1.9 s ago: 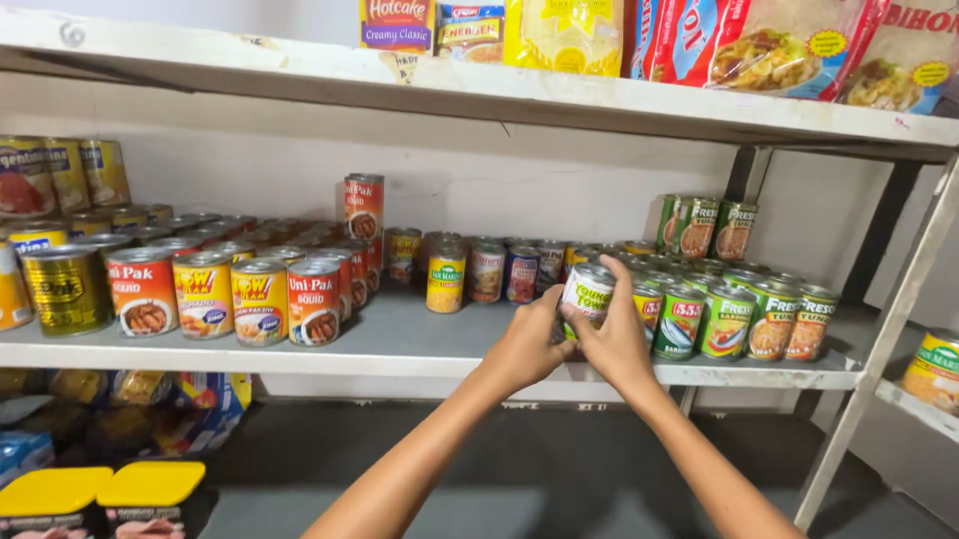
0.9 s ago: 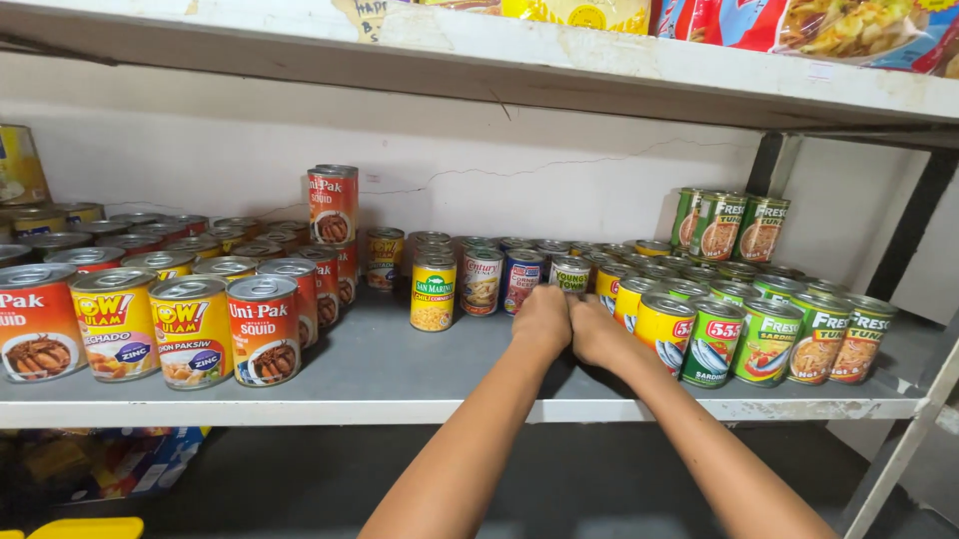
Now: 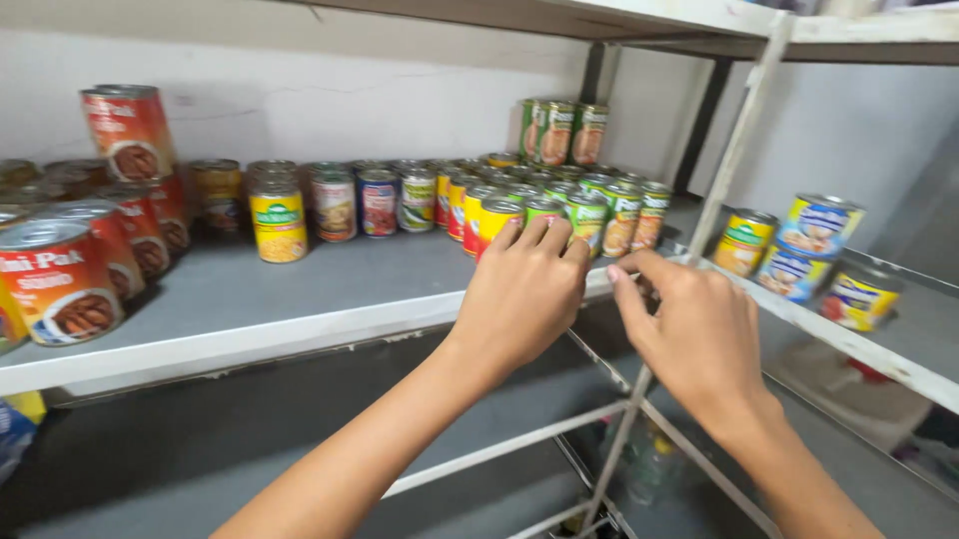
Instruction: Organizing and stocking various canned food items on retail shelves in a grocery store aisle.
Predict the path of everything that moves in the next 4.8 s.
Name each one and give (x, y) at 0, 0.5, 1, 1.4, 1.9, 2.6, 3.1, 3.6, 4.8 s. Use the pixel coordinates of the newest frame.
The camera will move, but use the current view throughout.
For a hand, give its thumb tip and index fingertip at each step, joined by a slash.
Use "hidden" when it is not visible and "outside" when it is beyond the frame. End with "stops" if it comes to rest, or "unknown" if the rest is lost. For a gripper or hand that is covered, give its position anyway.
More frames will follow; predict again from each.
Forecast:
white Young's Town mackerel can: hidden hidden hidden hidden hidden hidden outside (450, 276) (418, 212)
left hand: (565, 276)/(562, 258) outside unknown
right hand: (614, 279)/(624, 275) outside unknown

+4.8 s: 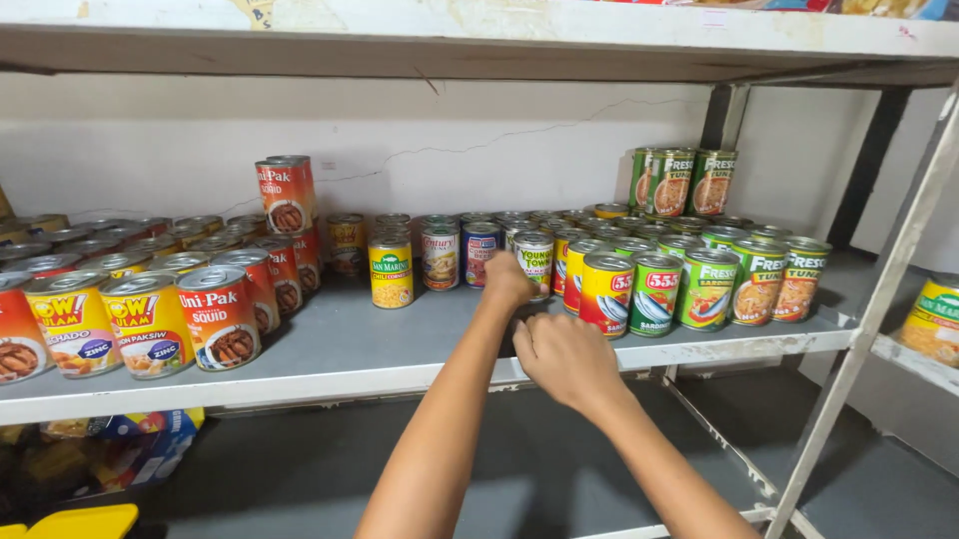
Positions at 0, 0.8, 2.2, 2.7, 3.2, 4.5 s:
left hand: (550, 291)/(509, 268) outside unknown
right hand: (521, 328)/(543, 347) outside unknown

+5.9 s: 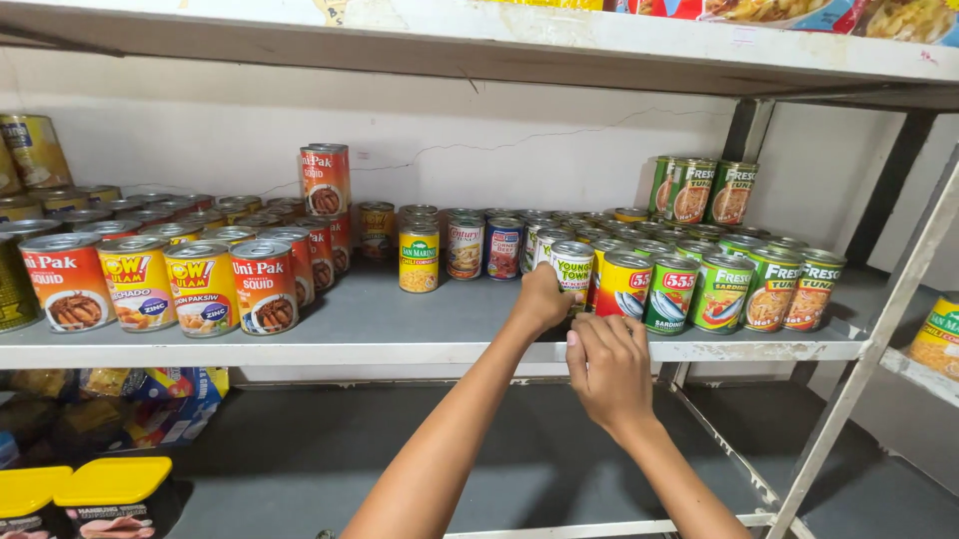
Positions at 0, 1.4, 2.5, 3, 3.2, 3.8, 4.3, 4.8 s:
white Young's Town mackerel can: hidden hidden hidden hidden hidden hidden (795, 440) (597, 301)

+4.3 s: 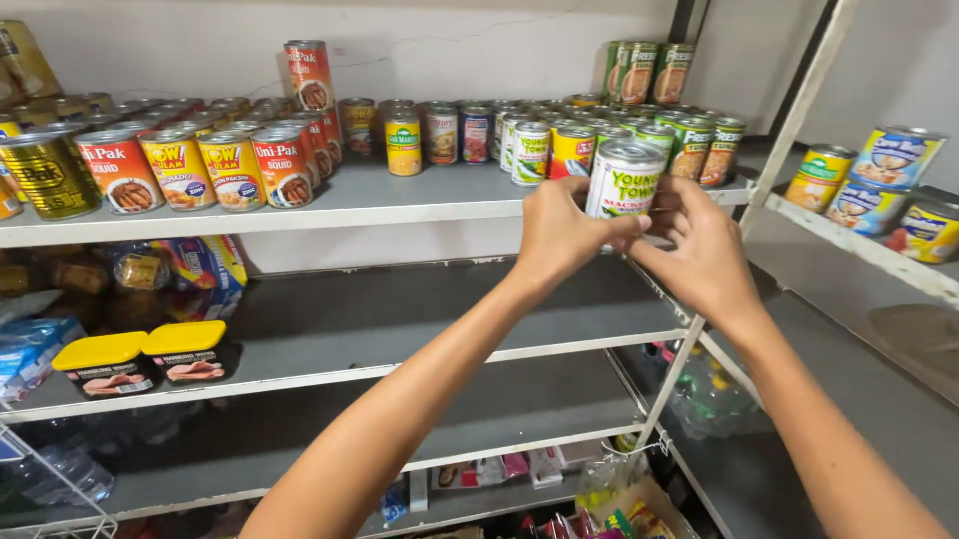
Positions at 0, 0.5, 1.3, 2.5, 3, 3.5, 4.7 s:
white Young's Town mackerel can: (625, 186) (539, 146) (533, 159) (541, 171) stops
yellow San Marino tuna can: (818, 177) (818, 177) (818, 177) (818, 177) (818, 177) (818, 177) (797, 169)
left hand: (642, 220)/(612, 198) (553, 165)/(527, 167) (544, 189)/(518, 181) (537, 218)/(506, 174) (676, 277)/(675, 227) (767, 239)/(785, 194) (773, 197)/(734, 156)
right hand: (621, 244)/(641, 185) (548, 182)/(564, 156) (539, 226)/(541, 193) (559, 252)/(557, 198) (789, 193)/(794, 176) (846, 167)/(849, 149) (834, 133)/(849, 122)

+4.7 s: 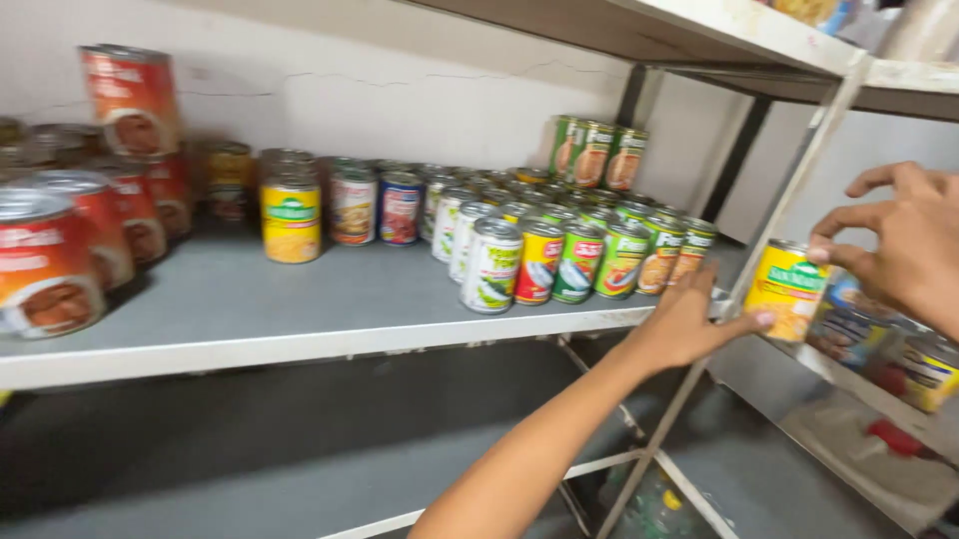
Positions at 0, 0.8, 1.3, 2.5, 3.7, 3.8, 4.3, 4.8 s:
yellow San Marino tuna can: (785, 290) (286, 276) (290, 242) (257, 252) stops
left hand: (769, 326)/(706, 264) (309, 290)/(282, 249) (297, 288)/(268, 264) (240, 268)/(232, 247) outside outside unknown
right hand: (812, 252)/(825, 241) (316, 274)/(329, 213) (306, 264)/(321, 257) (298, 256)/(302, 251) unknown

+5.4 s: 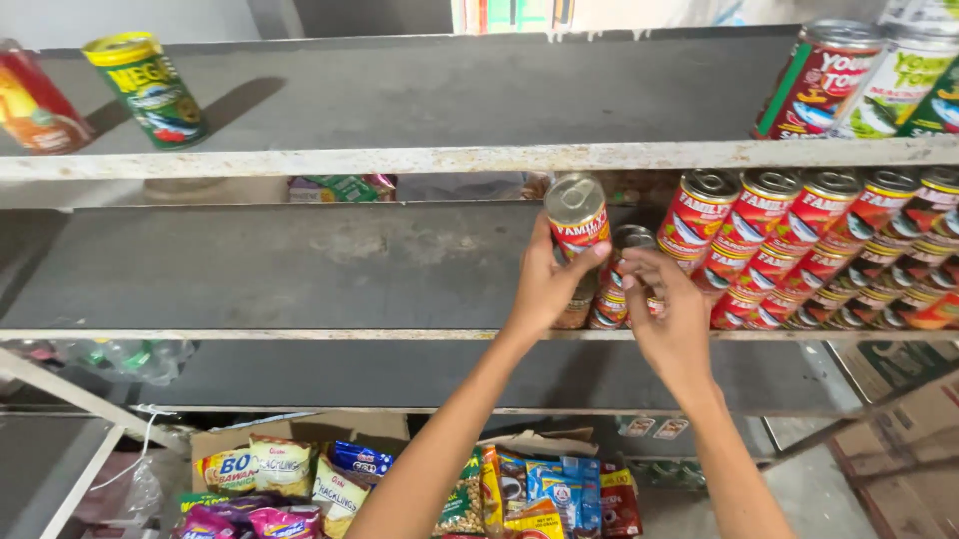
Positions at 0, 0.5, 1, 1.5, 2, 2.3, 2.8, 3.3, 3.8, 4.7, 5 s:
red Family's Brand sardines can: (578, 222) (331, 337) outside hidden hidden hidden hidden hidden hidden hidden hidden
left hand: (607, 244)/(578, 207) (367, 354)/(329, 320) outside unknown
right hand: (630, 278)/(633, 251) (364, 376)/(371, 310) outside unknown

